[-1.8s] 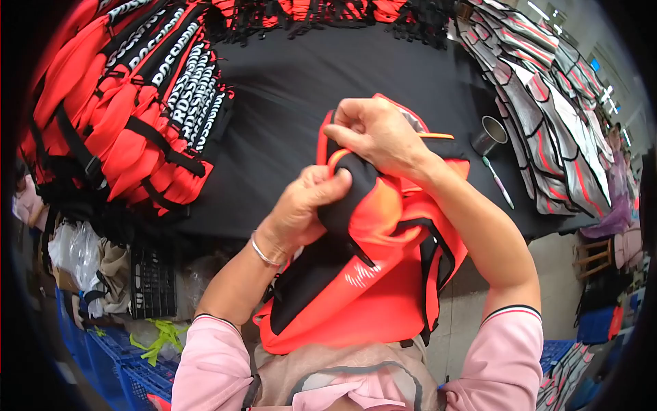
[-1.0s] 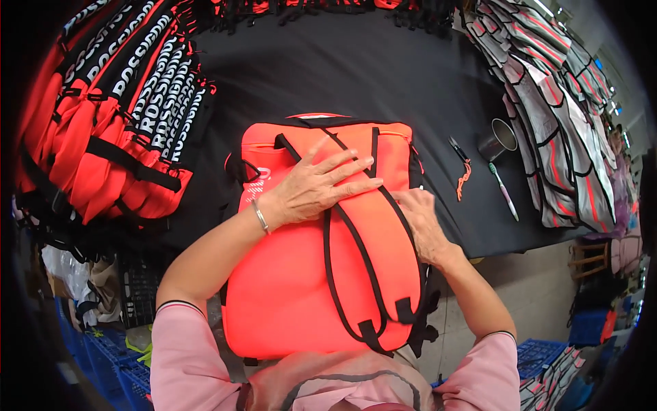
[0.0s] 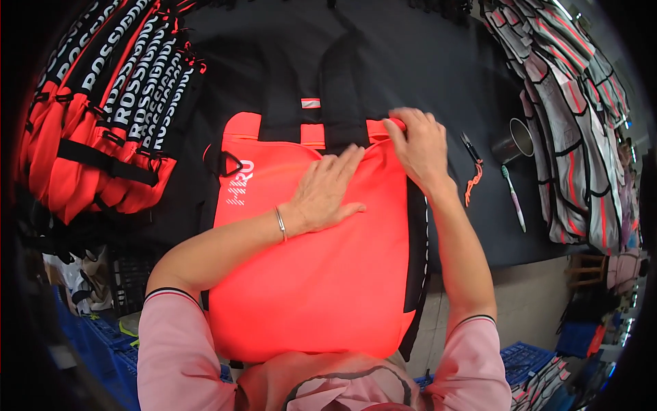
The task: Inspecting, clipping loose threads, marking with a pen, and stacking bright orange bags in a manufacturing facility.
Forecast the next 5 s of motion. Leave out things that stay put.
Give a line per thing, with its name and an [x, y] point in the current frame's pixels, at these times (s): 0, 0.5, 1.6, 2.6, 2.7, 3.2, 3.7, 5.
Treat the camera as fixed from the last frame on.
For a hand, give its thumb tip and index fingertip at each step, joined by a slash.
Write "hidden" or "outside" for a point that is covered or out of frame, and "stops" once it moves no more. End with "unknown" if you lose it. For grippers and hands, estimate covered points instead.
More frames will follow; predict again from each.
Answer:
bright orange backpack with black trim: [316, 241] [315, 246] [326, 249] [328, 244] [328, 243] [329, 236] [327, 231] [332, 229]
black thread snips with orange cord: [471, 150] [471, 150] [471, 150] [471, 150] [471, 150] [415, 135] [377, 147] [420, 135]
left hand: [362, 206]/[361, 150] [353, 222]/[361, 189] [385, 216]/[395, 190] [356, 151]/[349, 147] [358, 150]/[352, 147] [353, 133]/[353, 152] [356, 133]/[347, 151] [363, 137]/[351, 155]
right hand: [383, 125]/[396, 115] [374, 142]/[389, 127] [398, 155]/[417, 134] [411, 156]/[425, 145] [410, 156]/[425, 145] [419, 142]/[423, 122] [378, 153]/[381, 138] [415, 138]/[422, 132]

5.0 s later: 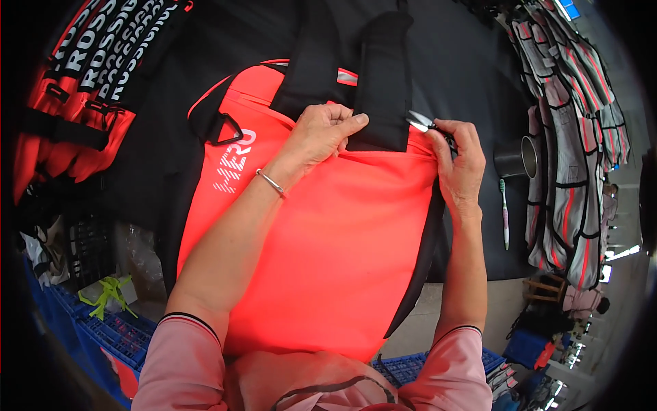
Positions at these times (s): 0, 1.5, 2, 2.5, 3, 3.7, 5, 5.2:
bright orange backpack with black trim: [313, 218] [311, 219] [311, 217] [317, 219] [296, 221] [303, 224] [297, 226] [295, 224]
black thread snips with orange cord: [432, 127] [421, 130] [422, 128] [452, 108] [392, 132] [378, 152] [341, 115] [336, 109]
left hand: [369, 115]/[351, 133] [366, 112]/[349, 132] [366, 113]/[350, 132] [348, 115]/[349, 82] [296, 169]/[286, 159] [304, 120]/[299, 110] [279, 118]/[276, 115] [289, 128]/[284, 119]
right hand: [430, 131]/[440, 126] [423, 131]/[430, 125] [423, 132]/[430, 128] [430, 99]/[454, 87] [387, 122]/[391, 119] [368, 138]/[382, 150] [328, 125]/[348, 105] [324, 118]/[345, 105]

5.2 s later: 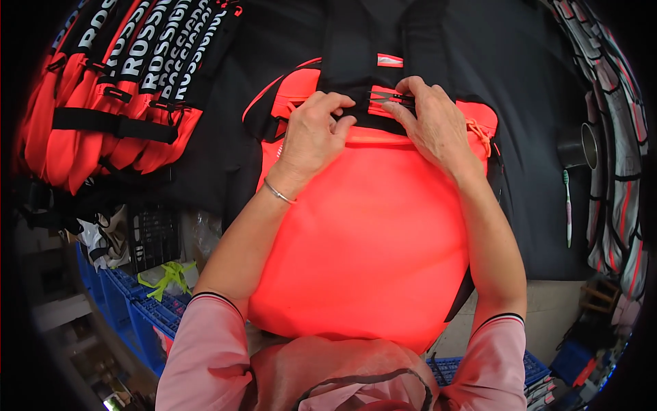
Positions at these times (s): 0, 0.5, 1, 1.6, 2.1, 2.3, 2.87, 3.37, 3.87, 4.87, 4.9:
bright orange backpack with black trim: [361, 211] [361, 211] [361, 212] [354, 210] [351, 219] [349, 227] [357, 211] [348, 215] [350, 249] [357, 224] [357, 225]
black thread snips with orange cord: [397, 99] [384, 109] [375, 111] [400, 126] [377, 167] [388, 178] [417, 50] [436, 39] [436, 114] [409, 270] [408, 269]
left hand: [353, 118]/[347, 110] [348, 109]/[339, 110] [350, 107]/[340, 109] [285, 102]/[278, 107] [294, 123]/[289, 100] [294, 139]/[304, 120] [310, 114]/[312, 79] [288, 60]/[306, 60] outside [357, 259]/[356, 246] [358, 259]/[358, 247]
right hand: [386, 107]/[405, 94] [381, 115]/[396, 107] [373, 115]/[387, 109] [386, 130]/[394, 106] [370, 170]/[366, 150] [362, 178]/[366, 164] [401, 56]/[399, 62] [400, 29]/[403, 32] [457, 155]/[475, 138] [397, 271]/[406, 261] [394, 273]/[406, 264]

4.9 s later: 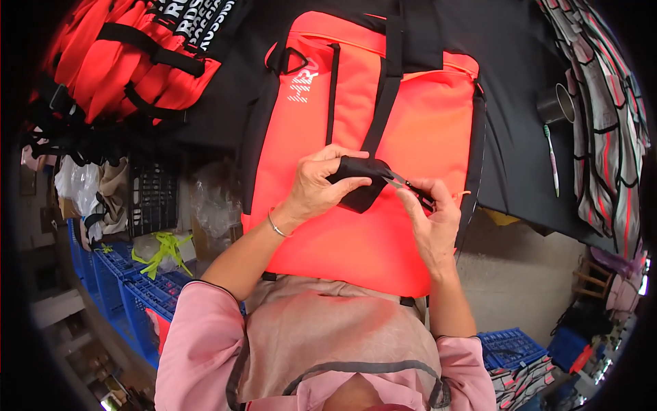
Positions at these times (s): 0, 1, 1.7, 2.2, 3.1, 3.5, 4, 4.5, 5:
bright orange backpack with black trim: [364, 149] [361, 149] [357, 175] [359, 173] stops
black thread snips with orange cord: [413, 189] [397, 184] [414, 236] [435, 265] [444, 235] [420, 241] [418, 240] [445, 235] [417, 236]
left hand: [366, 182]/[366, 170] [366, 190]/[372, 178] [328, 251]/[330, 253] [363, 216]/[361, 222] [391, 251]/[396, 229] [391, 249]/[395, 229] [391, 248]/[395, 228] [394, 243]/[394, 234] [394, 244]/[397, 228]
right hand: [400, 192]/[410, 186] [390, 187]/[401, 185] [387, 224]/[386, 212] [404, 264]/[402, 263] [421, 236]/[438, 221] [415, 246]/[429, 235] [413, 244]/[426, 231] [435, 238]/[450, 214] [409, 240]/[423, 233]

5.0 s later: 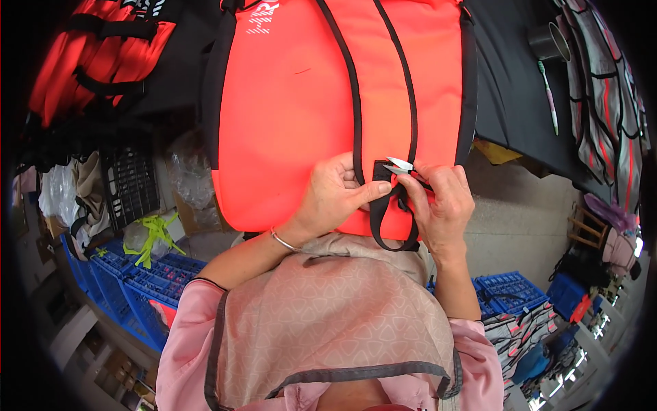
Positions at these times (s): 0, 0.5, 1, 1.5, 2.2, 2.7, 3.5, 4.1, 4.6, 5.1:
bright orange backpack with black trim: [342, 106] [342, 107] [336, 98] [345, 86] [333, 92] [341, 103] [351, 94] [348, 84] [370, 95] [334, 97]
black thread snips with orange cord: [411, 173] [408, 172] [473, 144] [470, 39] [477, 43] [483, 41] [494, 50] stops
left hand: [385, 184]/[387, 166] [384, 184]/[386, 168] [340, 200]/[341, 182] [352, 139]/[345, 96] [228, 117]/[221, 100] [252, 193]/[251, 147] [255, 169]/[226, 151] [266, 164]/[236, 143] [222, 72]/[211, 64] [214, 68]/[224, 62]
right hand: [402, 178]/[418, 169] [405, 176]/[416, 171] [454, 128]/[457, 131] [457, 28]/[461, 16] [466, 39]/[481, 37] [471, 35]/[486, 38] [480, 42]/[490, 47] stops

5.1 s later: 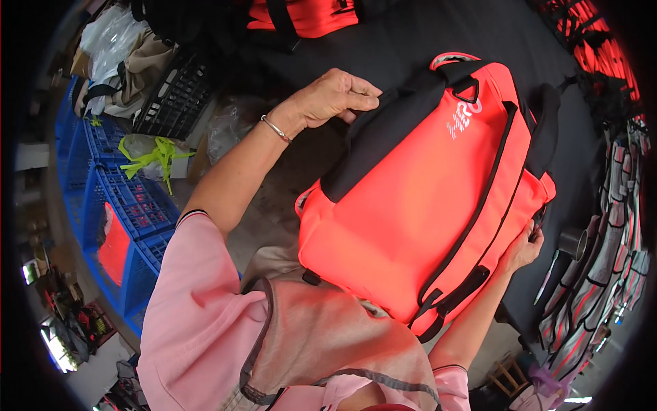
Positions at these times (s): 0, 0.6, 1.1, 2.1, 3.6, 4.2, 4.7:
bright orange backpack with black trim: [426, 195] [447, 173] [450, 178] [460, 190] [466, 192] [459, 191] [456, 193]
black thread snips with orange cord: [536, 228] [536, 229] [524, 219] [559, 153] [533, 166] [523, 163] [563, 156]
left hand: [379, 101]/[380, 97] [392, 41]/[395, 34] [484, 222]/[506, 209] [438, 214]/[459, 208] [514, 154]/[514, 150] [511, 154]/[510, 150] [512, 224]/[521, 205]
right hand: [533, 220]/[534, 224] [531, 221]/[534, 224] [519, 218]/[527, 217] [552, 148]/[555, 152] [532, 169]/[541, 167] [522, 167]/[530, 165] [553, 151]/[553, 160]

